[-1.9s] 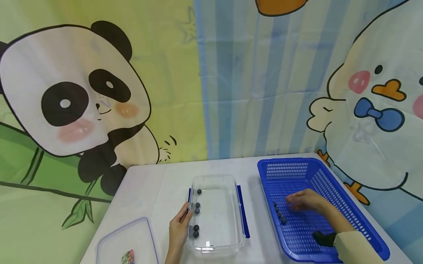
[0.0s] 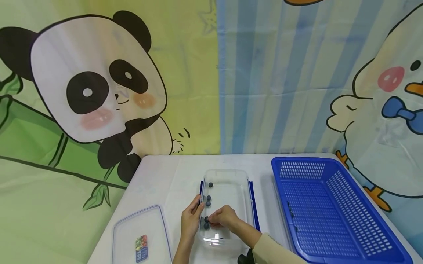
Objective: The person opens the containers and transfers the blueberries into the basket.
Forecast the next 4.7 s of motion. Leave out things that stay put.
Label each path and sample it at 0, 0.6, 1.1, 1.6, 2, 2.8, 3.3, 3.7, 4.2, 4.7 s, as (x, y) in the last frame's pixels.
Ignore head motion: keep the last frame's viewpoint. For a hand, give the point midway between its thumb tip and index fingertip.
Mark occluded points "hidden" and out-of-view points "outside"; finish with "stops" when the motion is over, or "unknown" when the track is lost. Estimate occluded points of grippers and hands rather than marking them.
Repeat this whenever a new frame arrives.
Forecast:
blueberry: (206, 226) (206, 227) (205, 222) (244, 190) (294, 181) (295, 195) (285, 191) stops
right hand: (207, 223) (205, 227) (204, 223) (243, 191) (293, 181) (296, 197) (293, 178) (234, 195) (212, 224) (217, 232)

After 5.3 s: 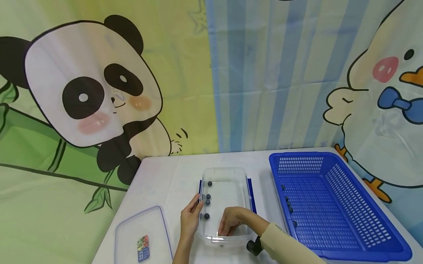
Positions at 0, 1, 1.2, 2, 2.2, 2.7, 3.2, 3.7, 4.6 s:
blueberry: hidden (213, 229) (221, 211) (292, 191) (293, 192) (296, 197) (289, 201) stops
right hand: (220, 238) (212, 226) (221, 210) (294, 191) (294, 193) (297, 195) (279, 176) (219, 198) (206, 215)

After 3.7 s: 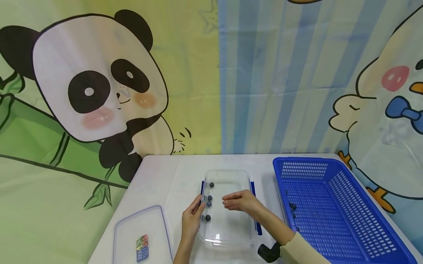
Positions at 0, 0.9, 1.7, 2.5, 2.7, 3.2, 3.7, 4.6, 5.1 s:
blueberry: (208, 218) (208, 218) (207, 218) (231, 196) (264, 182) (296, 185) (295, 194) (291, 192) (289, 192)
right hand: (223, 201) (208, 217) (206, 219) (232, 195) (263, 182) (297, 185) (298, 195) (252, 183) (210, 194)

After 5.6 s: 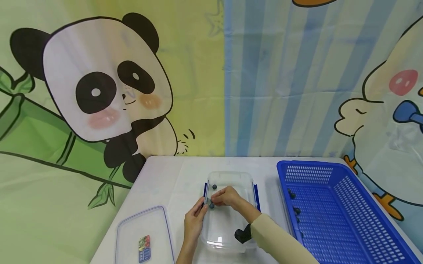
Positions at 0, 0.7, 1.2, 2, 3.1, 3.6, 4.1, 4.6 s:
blueberry: (211, 205) (211, 205) (211, 207) (212, 203) (301, 183) (298, 192) hidden hidden
right hand: (211, 200) (214, 205) (211, 207) (211, 202) (299, 181) (299, 192) (301, 188) (257, 160)

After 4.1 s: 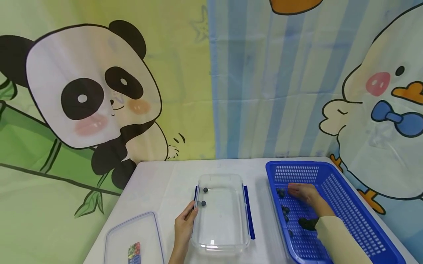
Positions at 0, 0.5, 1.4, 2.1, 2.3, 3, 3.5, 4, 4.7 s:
blueberry: (204, 203) (204, 203) (204, 203) (204, 203) (203, 204) (206, 190) (251, 168) (285, 177) (288, 193)
right hand: (290, 187) (246, 161) (205, 200) (203, 203) (201, 205) (208, 187) (251, 167) (286, 177) (289, 193)

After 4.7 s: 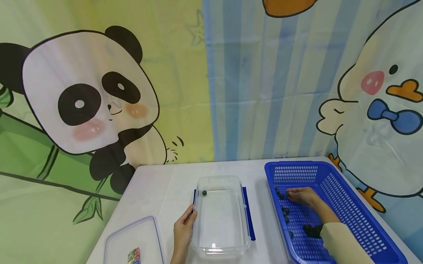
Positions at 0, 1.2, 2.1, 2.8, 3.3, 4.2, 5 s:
blueberry: (288, 194) (280, 187) stops
blueberry: (204, 193) (204, 193) (204, 193) (204, 192) (204, 191) (231, 171) (287, 184)
right hand: (289, 194) (226, 175) (206, 193) (202, 192) (203, 191) (232, 169) (287, 184)

